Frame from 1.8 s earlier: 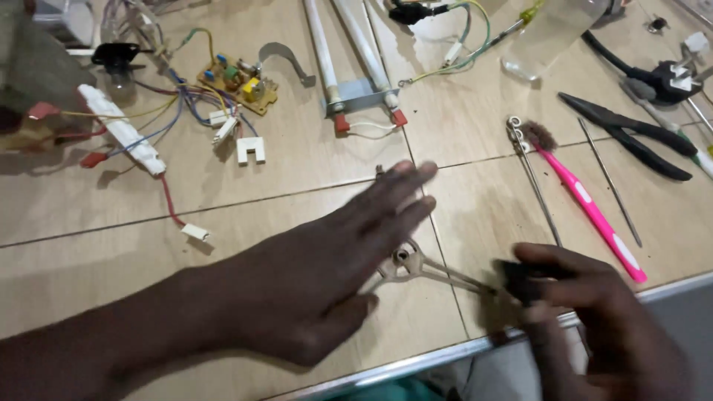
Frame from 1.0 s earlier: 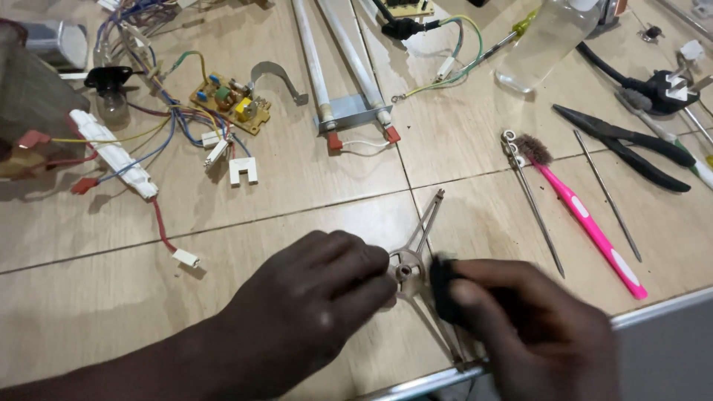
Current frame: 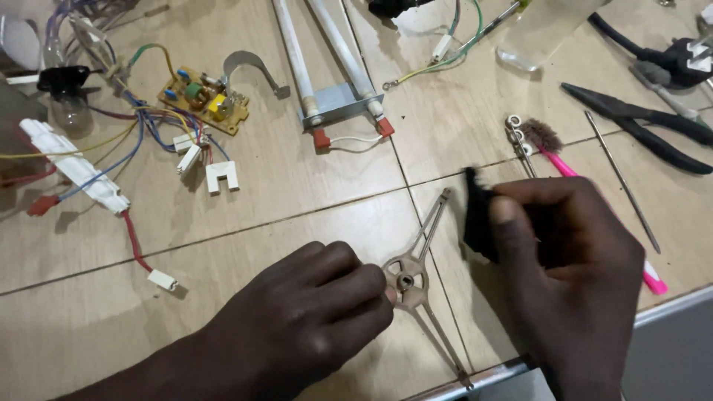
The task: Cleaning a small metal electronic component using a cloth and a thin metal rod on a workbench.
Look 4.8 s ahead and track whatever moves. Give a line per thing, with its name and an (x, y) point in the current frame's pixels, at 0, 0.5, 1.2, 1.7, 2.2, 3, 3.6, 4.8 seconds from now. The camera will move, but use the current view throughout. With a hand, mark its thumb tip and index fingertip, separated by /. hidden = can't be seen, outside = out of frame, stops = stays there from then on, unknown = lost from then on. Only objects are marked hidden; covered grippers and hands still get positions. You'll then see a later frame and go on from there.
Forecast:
three-armed spoked component: (405, 282) (409, 284) (401, 283) (410, 294) (415, 293) (411, 286) (406, 288) (411, 280)
small black cloth: (479, 217) (406, 242) (388, 247) (408, 262) (460, 248) (487, 197) (480, 187) (456, 210)
left hand: (390, 304)/(369, 313) (385, 289)/(361, 317) (390, 297)/(360, 327) (392, 304)/(369, 326) (400, 315)/(372, 329) (402, 301)/(377, 327) (403, 305)/(367, 326) (402, 294)/(372, 318)
right hand: (502, 200)/(504, 202) (443, 264)/(401, 257) (429, 252)/(396, 245) (428, 291)/(407, 268) (485, 259)/(472, 244) (513, 246)/(496, 218) (509, 210)/(488, 198) (457, 277)/(429, 232)

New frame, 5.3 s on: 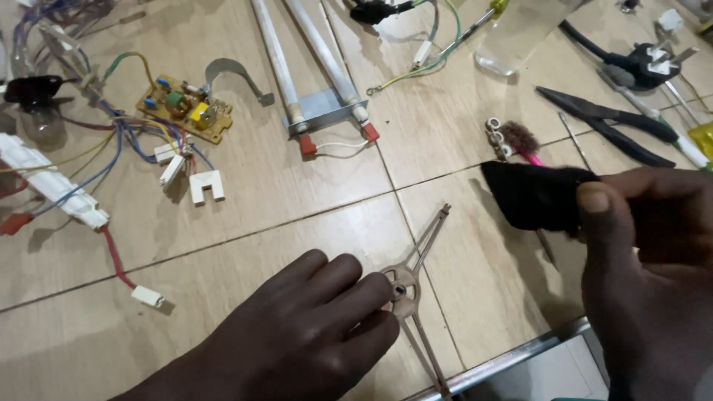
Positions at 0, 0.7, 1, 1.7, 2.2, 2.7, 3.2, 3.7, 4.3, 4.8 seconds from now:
three-armed spoked component: (400, 292) (400, 287) (399, 285) (400, 282) (411, 278) (395, 253) (430, 312) (423, 323) (415, 303) (412, 311)
small black cloth: (535, 196) (426, 206) (413, 200) (416, 203) (450, 178) (547, 202) (448, 281) (419, 223) stops
pink toothbrush: (531, 158) (531, 158) (531, 158) (531, 158) (531, 158) (531, 158) (531, 158) (531, 158) (636, 182) (480, 281)
left hand: (395, 305)/(366, 328) (385, 303)/(361, 329) (391, 303)/(365, 321) (386, 297)/(363, 320) (433, 348)/(390, 256) (351, 278)/(357, 253) (418, 320)/(397, 323) (401, 321)/(401, 326) (405, 314)/(433, 266) (404, 316)/(443, 279)
right hand: (590, 177)/(615, 185) (437, 201)/(444, 204) (408, 190)/(449, 192) (425, 199)/(419, 194) (460, 154)/(464, 164) (585, 180)/(576, 183) (435, 274)/(470, 313) (639, 206)/(636, 176) (681, 246)/(675, 202) (559, 339)/(517, 332)

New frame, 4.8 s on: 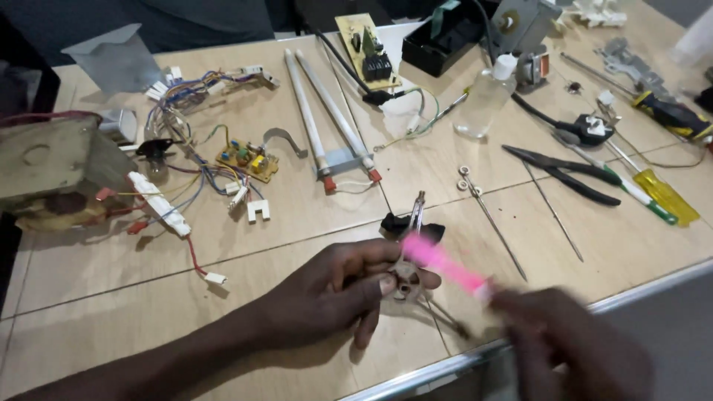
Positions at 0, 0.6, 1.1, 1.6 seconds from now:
three-armed spoked component: (405, 284) (401, 285) (401, 274) (394, 271)
pink toothbrush: (459, 275) (455, 289) (483, 313) (458, 251)
left hand: (399, 280)/(429, 267) (385, 293)/(432, 269) (381, 285)/(431, 262) (385, 278)/(420, 264)
right hand: (513, 309)/(482, 303) (516, 340)/(473, 304) (508, 330)/(523, 367) (477, 274)/(475, 255)

